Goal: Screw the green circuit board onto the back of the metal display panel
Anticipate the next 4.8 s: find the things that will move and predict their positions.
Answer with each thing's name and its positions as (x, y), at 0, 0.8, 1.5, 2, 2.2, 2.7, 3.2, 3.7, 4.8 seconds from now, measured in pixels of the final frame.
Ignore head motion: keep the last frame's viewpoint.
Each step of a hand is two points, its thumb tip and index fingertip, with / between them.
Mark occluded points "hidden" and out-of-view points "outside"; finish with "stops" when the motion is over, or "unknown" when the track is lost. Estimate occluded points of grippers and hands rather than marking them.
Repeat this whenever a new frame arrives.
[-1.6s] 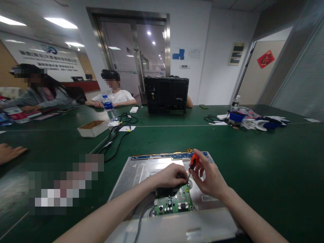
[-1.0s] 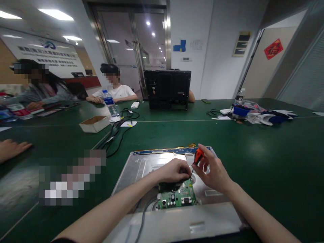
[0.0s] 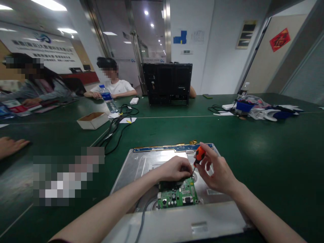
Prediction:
right hand: (200, 164)/(200, 144) (196, 161)/(196, 143) (196, 163)/(196, 145) (196, 162)/(197, 146) (197, 162)/(196, 144) (196, 161)/(198, 143) (198, 161)/(198, 143) (196, 158)/(198, 148) (199, 162)/(198, 146)

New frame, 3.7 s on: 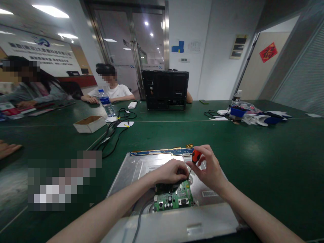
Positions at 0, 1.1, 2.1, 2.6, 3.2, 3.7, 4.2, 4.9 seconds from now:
right hand: (191, 161)/(193, 150) (194, 164)/(193, 149) (192, 162)/(190, 149) (194, 159)/(192, 151) (194, 160)/(199, 150) (198, 160)/(191, 150) (194, 161)/(199, 151) (192, 159)/(196, 151)

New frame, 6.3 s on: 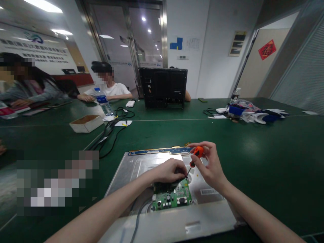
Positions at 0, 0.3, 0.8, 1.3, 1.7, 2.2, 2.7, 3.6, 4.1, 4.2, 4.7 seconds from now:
orange and black screwdriver: (196, 155) (191, 156) (191, 154) (193, 155) (196, 157) (194, 159) (191, 157) (194, 160) (190, 159) (191, 158) (192, 157)
right hand: (193, 156)/(197, 147) (197, 156)/(191, 145) (195, 156)/(191, 145) (194, 156)/(195, 148) (191, 157)/(196, 148) (191, 161)/(194, 151) (192, 159)/(191, 149) (190, 162)/(193, 151) (189, 162)/(188, 148) (189, 161)/(188, 149) (190, 159)/(189, 148)

